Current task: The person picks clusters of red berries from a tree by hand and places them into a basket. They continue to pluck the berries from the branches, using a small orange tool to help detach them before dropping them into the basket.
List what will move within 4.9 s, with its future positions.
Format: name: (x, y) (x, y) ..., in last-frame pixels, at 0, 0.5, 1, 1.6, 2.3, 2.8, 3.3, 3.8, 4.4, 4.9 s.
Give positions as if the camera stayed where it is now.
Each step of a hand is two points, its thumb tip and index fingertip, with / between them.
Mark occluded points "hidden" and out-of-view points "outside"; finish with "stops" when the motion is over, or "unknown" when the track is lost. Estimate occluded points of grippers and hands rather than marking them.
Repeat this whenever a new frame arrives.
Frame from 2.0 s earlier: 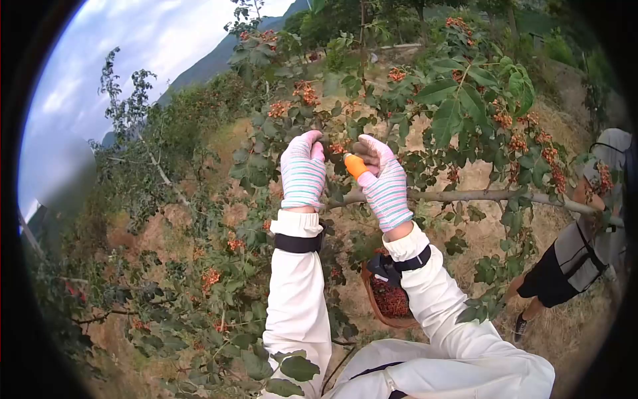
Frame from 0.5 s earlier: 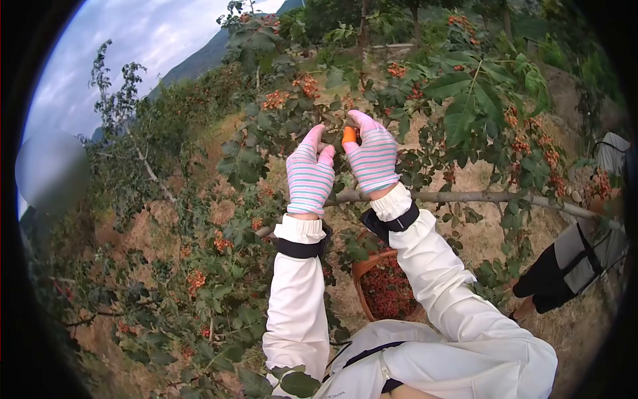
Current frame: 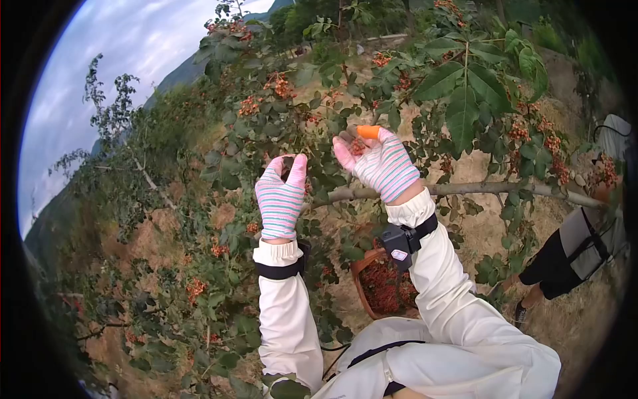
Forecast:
leafy berry branch: (263, 112) (265, 111) (272, 105) (270, 109) (275, 120) stops
left hand: (294, 160)/(292, 159) (271, 149)/(272, 153) (287, 130)/(289, 135) (264, 160)/(259, 152) (303, 162)/(294, 164) (304, 165)/(295, 166) (303, 165)/(299, 166) (304, 165)/(300, 166) (310, 166)/(304, 167) (342, 227)/(328, 217)
right hand: (371, 128)/(356, 128) (322, 153)/(310, 153) (308, 148)/(312, 138) (385, 255)/(372, 237) (313, 171)/(314, 147) (315, 161)/(327, 139) (322, 163)/(340, 154) (311, 166)/(315, 150) (319, 169)/(317, 144) (393, 276)/(387, 255)

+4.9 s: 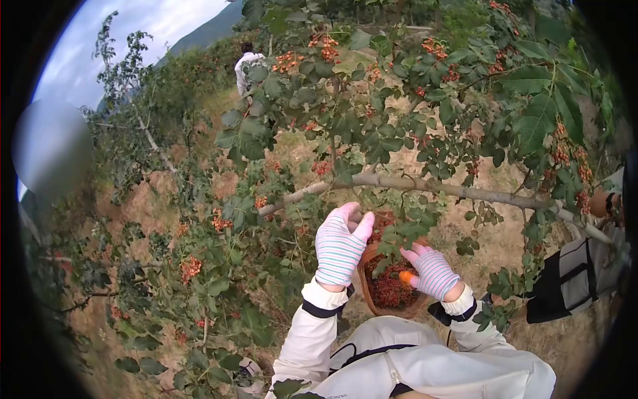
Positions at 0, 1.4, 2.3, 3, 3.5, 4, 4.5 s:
leafy berry branch: (307, 85) (307, 85) (295, 86) (293, 82) (297, 79) (291, 82) (307, 92)
left hand: (368, 218)/(353, 204) (315, 145)/(311, 139) (286, 116)/(283, 114) (282, 114)/(279, 112) (289, 117)/(285, 113) (245, 146)/(223, 161) (320, 168)/(325, 162)
right hand: (407, 274)/(404, 251) (413, 299)/(407, 279) (308, 134)/(303, 97) (294, 143)/(291, 93) (300, 121)/(298, 97) (327, 121)/(327, 92) (407, 267)/(408, 245)

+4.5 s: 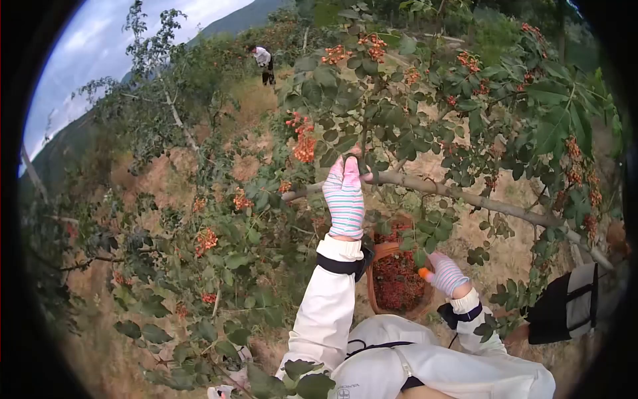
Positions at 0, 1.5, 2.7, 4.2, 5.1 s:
leafy berry branch: (349, 85) (337, 81) (355, 63) (301, 245) (296, 250)
large red berry cluster: (303, 142) (320, 195) hidden hidden hidden
left hand: (352, 158)/(357, 154) (361, 196)/(362, 188) (382, 73)/(347, 69) (328, 203)/(337, 181) (326, 207)/(333, 189)
right hand: (419, 268)/(422, 248) (342, 184)/(340, 178) (417, 294)/(422, 278) (437, 205)/(440, 184) (442, 233)/(456, 205)

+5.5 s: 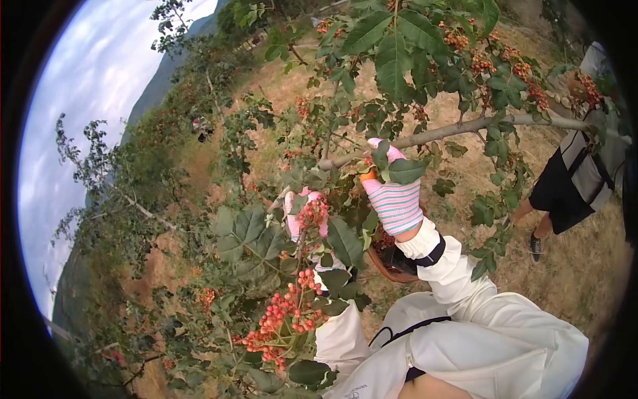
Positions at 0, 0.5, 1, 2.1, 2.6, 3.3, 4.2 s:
leafy berry branch: (297, 254) (278, 261) (278, 265) (263, 266) (241, 268) (245, 263) (226, 252)
small red berry cluster: (368, 162) (376, 200) hidden hidden hidden hidden hidden
left hand: (281, 219)/(279, 201) (281, 224)/(285, 202) (287, 226)/(289, 206) (281, 216)/(278, 201) (278, 218)/(269, 209) (264, 225)/(261, 208) (256, 227)/(254, 207)
right hand: (365, 179)/(371, 146) (403, 186)/(380, 179) (338, 180)/(343, 165) (389, 202)/(389, 172) (319, 208)/(313, 168) (314, 190)/(317, 175) (309, 159)/(294, 146)

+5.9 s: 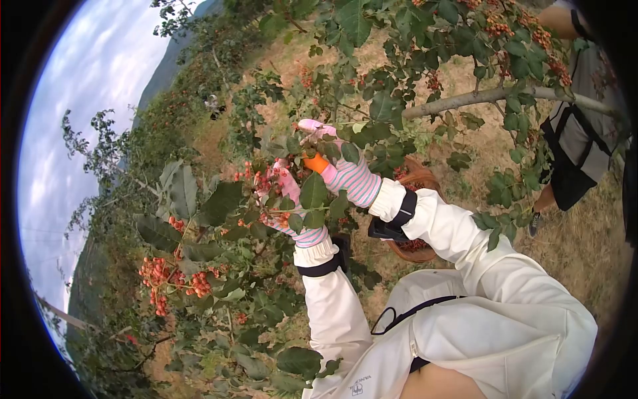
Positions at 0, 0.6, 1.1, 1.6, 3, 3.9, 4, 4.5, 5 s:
leafy berry branch: (224, 214) (248, 244) (238, 241) (244, 238) (241, 227) (261, 228) (248, 224) hidden hidden
left hand: (280, 196)/(270, 174) (265, 208)/(265, 186) (266, 210)/(263, 188) (287, 189)/(270, 181) (263, 204)/(263, 175) (267, 201)/(270, 175) (266, 201)/(270, 173) unknown
right hand: (311, 161)/(304, 137) (417, 200)/(403, 184) (318, 194)/(308, 135) (325, 168)/(312, 142) (307, 158)/(257, 153) (306, 153)/(284, 145) (300, 150)/(281, 143) (420, 202)/(402, 181) (312, 166)/(287, 150)

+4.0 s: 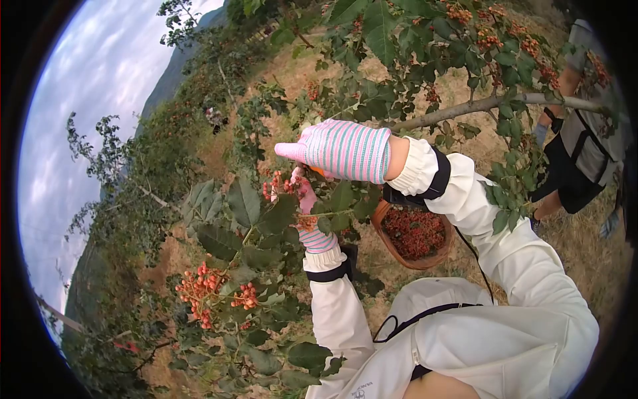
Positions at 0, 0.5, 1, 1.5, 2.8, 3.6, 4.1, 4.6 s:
right hand: (308, 157)/(290, 150) (420, 207)/(403, 187) (319, 172)/(296, 156) (305, 179)/(311, 171) (308, 188)/(282, 156) (312, 184)/(276, 178) (303, 185)/(282, 152) (318, 180)/(277, 167)

